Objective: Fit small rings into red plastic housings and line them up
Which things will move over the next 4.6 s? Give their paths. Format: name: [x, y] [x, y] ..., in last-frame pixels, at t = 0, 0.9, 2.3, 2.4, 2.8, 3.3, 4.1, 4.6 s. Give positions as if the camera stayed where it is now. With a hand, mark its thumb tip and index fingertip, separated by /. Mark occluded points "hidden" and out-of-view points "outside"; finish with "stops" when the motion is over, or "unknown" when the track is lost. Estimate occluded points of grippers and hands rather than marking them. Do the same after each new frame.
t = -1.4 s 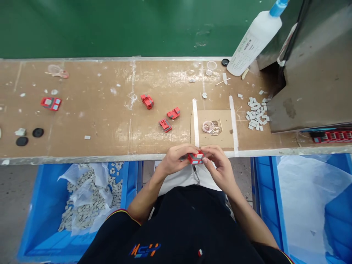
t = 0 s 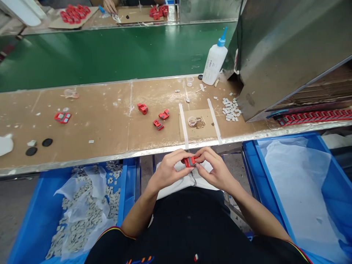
red toy car body: [190, 161] [291, 121] [285, 115] stops
red toy car body: [158, 125] hidden [161, 132] [166, 130] [174, 138] [179, 139] stops
thin wooden glue stick: [203, 121] hidden [197, 122] [196, 123] [199, 122] [200, 121] [183, 131] [181, 132]
right hand: [198, 163]/[199, 166] [286, 122]/[284, 123] [195, 117]/[192, 119] [192, 118]/[190, 120] [198, 115]/[195, 119] [200, 114]/[198, 117] [183, 126]/[178, 128] [184, 125]/[179, 128]

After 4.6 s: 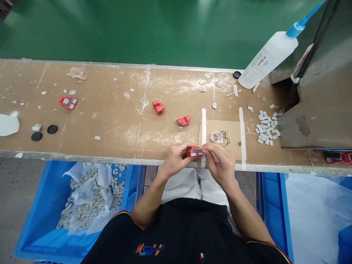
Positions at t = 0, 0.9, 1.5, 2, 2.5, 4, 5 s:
red toy car body: [194, 152] [194, 153] [197, 164] [198, 167] [196, 166] [196, 162] [194, 158]
thin wooden glue stick: [200, 150] [230, 136] stops
small gray plastic insert: hidden [259, 141] [237, 159] [202, 166] [201, 165] hidden hidden
left hand: [199, 157]/[198, 150] [199, 158]/[197, 151] [197, 168]/[204, 154] [197, 170]/[202, 162] [196, 166]/[199, 163] [195, 162]/[198, 158] [199, 168]/[201, 155]
right hand: [209, 150]/[201, 151] [261, 141]/[258, 143] [237, 159]/[234, 159] [202, 164]/[203, 168] [203, 171]/[201, 170] [200, 164]/[198, 153] [200, 164]/[198, 160]

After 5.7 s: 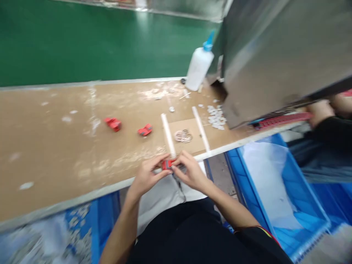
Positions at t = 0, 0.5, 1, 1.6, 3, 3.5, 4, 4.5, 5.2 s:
red toy car body: [168, 164] [260, 133] [265, 125] stops
red toy car body: [145, 131] [150, 129] [148, 153] [155, 148] [163, 155] stops
thin wooden glue stick: [192, 132] [192, 132] [192, 132] [192, 132] [187, 134] [171, 150] [168, 151] [167, 151] [192, 132]
left hand: [174, 171]/[173, 157] [157, 130]/[152, 134] [153, 149]/[142, 151] [163, 152]/[156, 146] [168, 158]/[165, 152] [167, 159]/[166, 152] [167, 159]/[167, 152] [167, 159]/[166, 153] [167, 159]/[164, 154]
right hand: [174, 167]/[175, 170] [263, 135]/[260, 137] [269, 128]/[266, 129] [198, 147]/[197, 145] [191, 132]/[187, 134] [175, 148]/[170, 150] [171, 151]/[165, 153] [168, 149]/[163, 153] [202, 129]/[198, 126]

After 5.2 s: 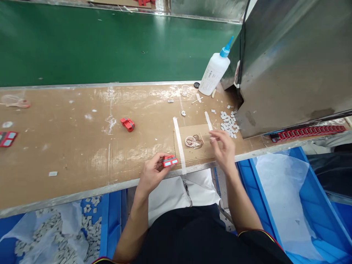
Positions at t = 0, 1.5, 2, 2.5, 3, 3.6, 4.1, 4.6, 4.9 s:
red toy car body: [170, 161] [167, 166] [166, 173] [167, 173] [164, 172] [164, 171] [165, 166] [163, 174] [189, 189]
small gray plastic insert: hidden [217, 140] [177, 164] [176, 165] hidden hidden [173, 161] hidden hidden
left hand: [174, 165]/[171, 159] [174, 167]/[174, 158] [174, 171]/[176, 165] [174, 171]/[177, 166] [173, 168]/[175, 167] [172, 168]/[172, 168] [175, 171]/[174, 158] [176, 173]/[178, 164] [179, 182]/[182, 167]
right hand: [212, 138]/[208, 133] [218, 138]/[217, 140] [177, 164]/[176, 167] [178, 164]/[177, 169] [177, 170]/[173, 169] [174, 171]/[171, 160] [176, 168]/[177, 159] [177, 170]/[180, 173] [192, 181]/[192, 185]

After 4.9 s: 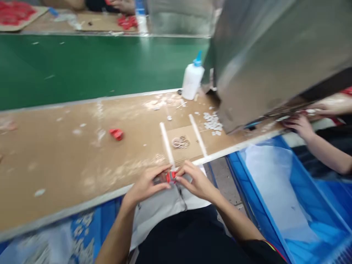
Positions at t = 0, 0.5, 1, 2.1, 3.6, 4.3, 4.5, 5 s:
red toy car body: [169, 177] [275, 125] hidden [263, 124] stops
red toy car body: [116, 134] [113, 138] [127, 157] [169, 162] [169, 160] [169, 162] stops
thin wooden glue stick: [188, 138] [188, 138] [188, 138] [181, 142] [180, 150] [182, 142] [188, 138] [188, 138]
left hand: [169, 180]/[171, 166] [123, 138]/[126, 137] [134, 158]/[130, 155] [172, 166]/[171, 161] [172, 164]/[171, 159] [171, 165]/[170, 161] [172, 165]/[171, 161] [171, 166]/[172, 159]
right hand: [180, 177]/[181, 181] [272, 120]/[272, 127] unknown

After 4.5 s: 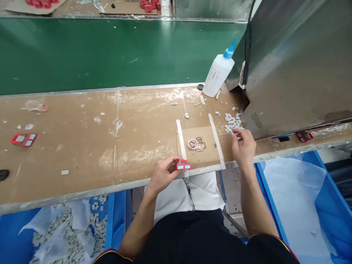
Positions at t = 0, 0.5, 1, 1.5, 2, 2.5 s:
red toy car body: [183, 165] [183, 166] [184, 171] [183, 172] [182, 173] [184, 167]
small gray plastic insert: hidden [227, 131] [188, 165] hidden hidden hidden
left hand: [184, 169]/[184, 164] [184, 170]/[185, 161] [185, 174]/[186, 166] [184, 173]/[185, 169] [184, 174]/[184, 171] [183, 171]/[183, 172]
right hand: [228, 134]/[226, 131] [229, 131]/[227, 132] [188, 164]/[187, 166] [189, 168]/[184, 172] [187, 174]/[182, 164] [183, 172]/[181, 163]

